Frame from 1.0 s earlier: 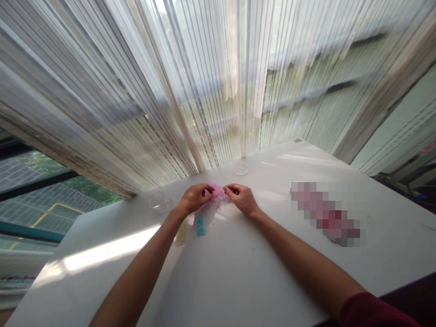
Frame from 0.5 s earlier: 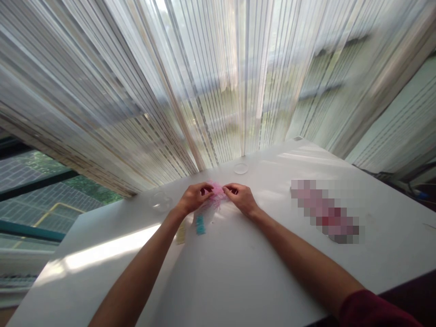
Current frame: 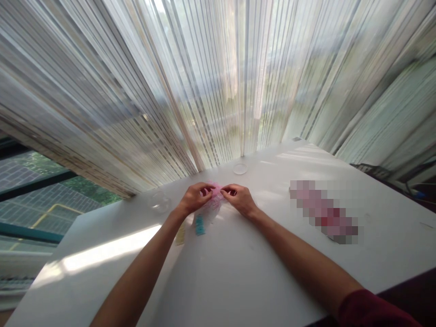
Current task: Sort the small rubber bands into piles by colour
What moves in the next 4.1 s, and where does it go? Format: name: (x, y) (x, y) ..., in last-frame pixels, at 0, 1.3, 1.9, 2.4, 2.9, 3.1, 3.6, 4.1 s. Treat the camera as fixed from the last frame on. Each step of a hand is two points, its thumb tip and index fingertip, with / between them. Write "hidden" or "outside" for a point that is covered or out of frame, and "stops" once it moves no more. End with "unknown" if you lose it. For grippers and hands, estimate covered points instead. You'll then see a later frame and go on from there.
left hand: (212, 192)/(215, 189) (212, 188)/(215, 185) (212, 189)/(211, 189) (181, 217)/(181, 220) (177, 235)/(180, 233) (189, 243)/(193, 240) (194, 245)/(197, 240) (194, 245)/(199, 243)
right hand: (222, 191)/(220, 192) (222, 191)/(221, 191) (221, 191)/(219, 191) (216, 198)/(215, 202) (207, 238)/(206, 240) stops

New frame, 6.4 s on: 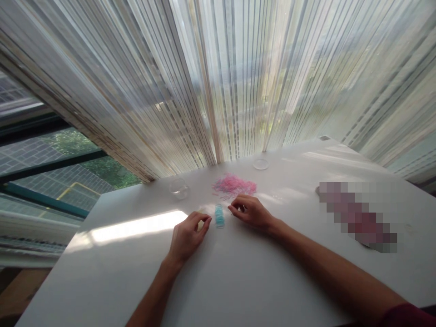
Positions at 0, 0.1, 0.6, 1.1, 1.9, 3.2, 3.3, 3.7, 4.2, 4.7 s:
small blue rubber band: hidden hidden hidden hidden (217, 182) (219, 224) (219, 225) hidden hidden hidden
left hand: (209, 220)/(209, 220) (207, 213)/(208, 213) (218, 188)/(219, 181) (214, 184)/(214, 180) (216, 183)/(217, 183) (215, 227)/(219, 225) (214, 226)/(219, 224) (211, 204)/(214, 203) (217, 181)/(219, 179) (217, 184)/(218, 182)
right hand: (230, 208)/(234, 212) (237, 197)/(238, 202) (237, 196)/(231, 191) (237, 196)/(231, 190) (238, 195)/(234, 189) (238, 193)/(235, 192) (239, 193)/(235, 191) (246, 186)/(240, 185) (263, 182)/(255, 174) (243, 189)/(240, 188)

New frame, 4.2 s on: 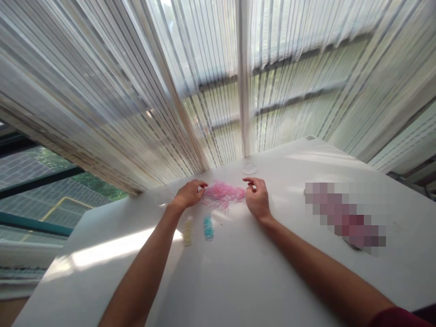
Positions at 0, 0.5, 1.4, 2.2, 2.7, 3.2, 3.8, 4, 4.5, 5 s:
left hand: (205, 190)/(207, 188) (206, 193)/(207, 190) (202, 190)/(202, 191) (208, 187)/(210, 186) (205, 187)/(207, 186) (203, 187)/(206, 185) (219, 196)/(219, 194) (222, 196)/(221, 196) (195, 200)/(195, 200) (188, 200)/(188, 199)
right hand: (251, 188)/(243, 181) (231, 197)/(228, 196) (232, 195)/(229, 195) (233, 195)/(229, 194) (233, 195)/(229, 194) (233, 195)/(229, 194) (226, 196)/(225, 192) (225, 199)/(224, 197) (227, 197)/(225, 198) (215, 216)/(213, 217)

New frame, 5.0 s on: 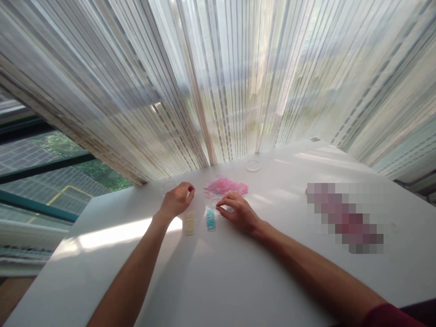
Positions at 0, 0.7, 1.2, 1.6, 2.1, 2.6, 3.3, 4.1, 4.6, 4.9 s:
small blue rubber band: (194, 190) (204, 222) (209, 230) (210, 231) hidden hidden hidden hidden hidden hidden
left hand: (192, 192)/(192, 191) (201, 224)/(201, 224) (205, 233)/(209, 232) (206, 234)/(210, 231) (205, 191)/(206, 186) (208, 183)/(209, 183) (209, 181)/(209, 182) (224, 195)/(223, 197) (203, 181)/(202, 181) (205, 182)/(205, 183)
right hand: (218, 208)/(216, 209) (215, 213)/(212, 215) (216, 212)/(214, 214) (216, 211)/(215, 214) (227, 194)/(225, 198) (227, 193)/(225, 197) (227, 193)/(225, 197) (224, 195)/(222, 194) stops

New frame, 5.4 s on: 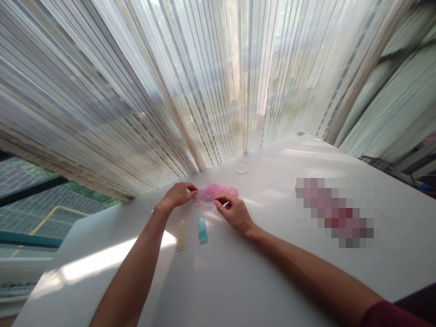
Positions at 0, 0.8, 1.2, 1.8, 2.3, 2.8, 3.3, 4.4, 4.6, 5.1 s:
small blue rubber band: hidden hidden hidden hidden hidden hidden (194, 195) (195, 236) (197, 238) (196, 239)
left hand: (196, 192)/(197, 193) (198, 191)/(197, 192) (201, 191)/(200, 191) (199, 190)/(199, 190) (195, 189)/(195, 188) (191, 195)/(193, 194) (192, 195)/(193, 196) (194, 241)/(196, 241) (194, 242)/(197, 244) (193, 245)/(196, 244)
right hand: (215, 202)/(212, 202) (215, 202)/(213, 202) (215, 202)/(212, 202) (216, 201)/(213, 202) (215, 202)/(213, 203) (215, 201)/(213, 203) (215, 202)/(212, 203) (212, 206)/(212, 211) (212, 208)/(211, 212) (208, 215)/(207, 216)

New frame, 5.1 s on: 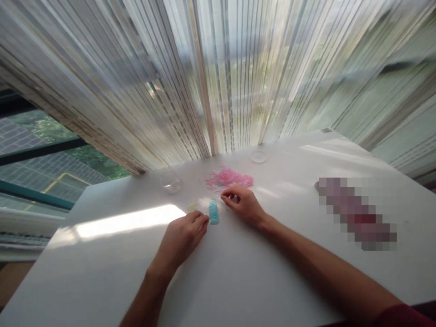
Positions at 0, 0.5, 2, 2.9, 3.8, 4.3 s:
pile of pink rubber bands: (229, 180) (229, 180) (229, 180) (229, 180) (222, 180) (218, 178)
small blue rubber band: (209, 219) (209, 204) (212, 200) hidden hidden hidden
left hand: (206, 223)/(208, 223) (200, 212)/(204, 207) (202, 206)/(209, 198) (195, 207)/(202, 200) (185, 203)/(188, 199) (183, 203)/(185, 200)
right hand: (222, 197)/(221, 199) (216, 206)/(214, 205) (220, 204)/(215, 204) (230, 196)/(230, 178) (220, 196)/(220, 171) (213, 183)/(212, 170)

